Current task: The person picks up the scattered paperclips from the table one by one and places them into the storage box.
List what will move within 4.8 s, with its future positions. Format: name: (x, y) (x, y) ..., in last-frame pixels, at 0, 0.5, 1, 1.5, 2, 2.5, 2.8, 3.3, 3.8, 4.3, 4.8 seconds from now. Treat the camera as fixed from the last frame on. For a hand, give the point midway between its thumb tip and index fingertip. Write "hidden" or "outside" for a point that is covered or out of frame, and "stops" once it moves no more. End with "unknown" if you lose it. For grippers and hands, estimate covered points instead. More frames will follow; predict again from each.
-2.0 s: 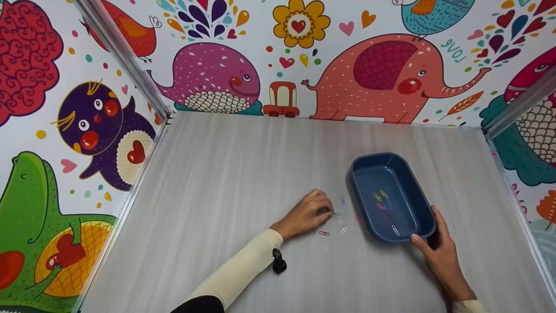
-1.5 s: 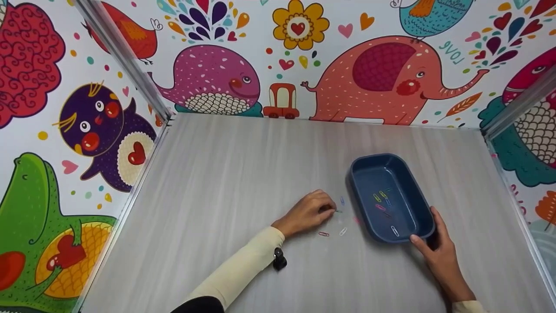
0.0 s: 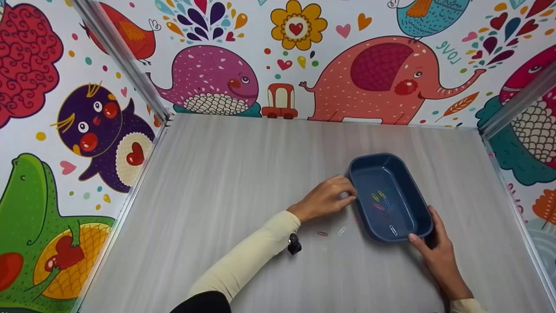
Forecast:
green paperclip: (360, 198) (368, 197) (375, 198) (382, 199) hidden hidden hidden hidden hidden hidden hidden
left hand: (355, 202) (364, 199) (371, 200) (377, 205) (380, 199) (378, 189) (378, 187) (382, 186) (385, 190) (390, 194) (392, 196)

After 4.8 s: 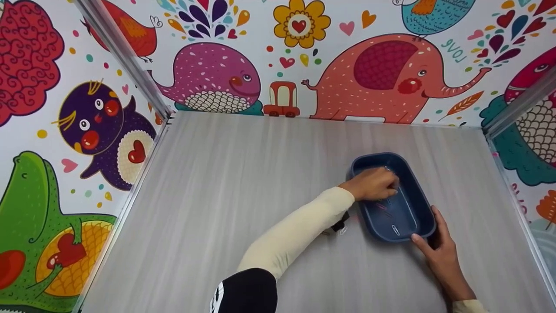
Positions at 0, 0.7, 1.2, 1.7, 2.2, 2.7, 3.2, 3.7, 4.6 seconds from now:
left hand: (394, 196) (393, 196) (388, 195) (380, 194) (371, 189) (361, 191) (355, 194) (348, 195) (344, 200)

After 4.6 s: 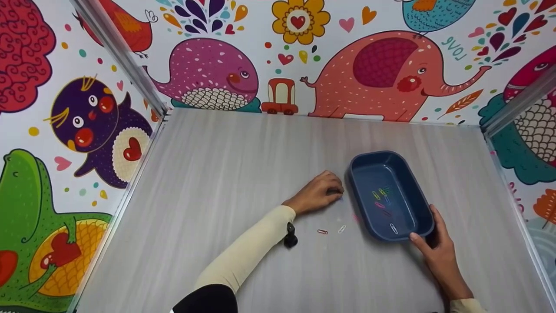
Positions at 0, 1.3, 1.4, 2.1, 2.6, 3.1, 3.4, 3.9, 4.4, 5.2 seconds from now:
blue paperclip: (341, 197) (342, 198) (342, 198) (341, 197) (336, 192) (341, 189) (348, 189) (351, 185) (358, 181) (366, 184)
left hand: (342, 198) (340, 201) (340, 201) (339, 199) (335, 194) (339, 192) (344, 193) (349, 189) (357, 186) (365, 187)

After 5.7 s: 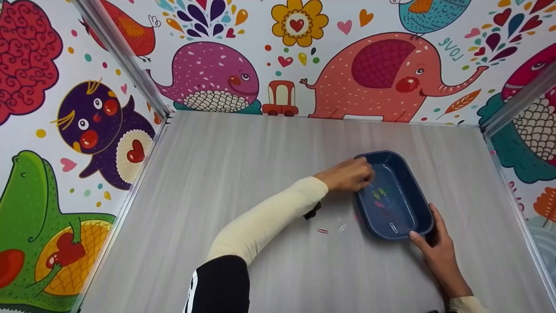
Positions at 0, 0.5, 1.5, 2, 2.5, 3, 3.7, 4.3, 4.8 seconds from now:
left hand: (368, 189) (370, 189) (376, 187) (377, 189) (386, 187) (386, 189) (372, 198) (341, 211) (329, 219)

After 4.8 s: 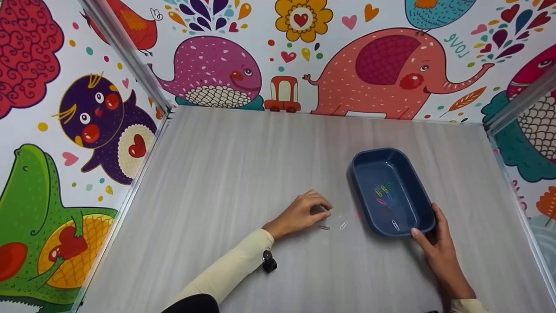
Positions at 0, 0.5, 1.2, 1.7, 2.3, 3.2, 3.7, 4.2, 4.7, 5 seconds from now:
red paperclip: (324, 227) (324, 227) (324, 227) (326, 228) (326, 228) (325, 227) (328, 219) (332, 214) (339, 213) (346, 208)
left hand: (331, 216) (326, 219) (325, 229) (325, 231) (325, 231) (324, 229) (325, 223) (328, 218) (336, 217) (343, 213)

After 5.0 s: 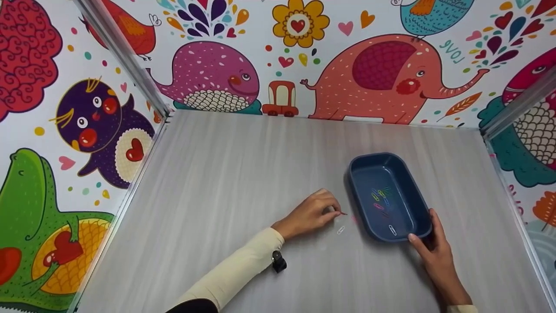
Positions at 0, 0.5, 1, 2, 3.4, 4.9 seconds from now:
red paperclip: (343, 213) (353, 207) (364, 204) (381, 196) hidden hidden
left hand: (340, 217) (350, 211) (360, 208) (377, 199) (385, 187) (376, 193)

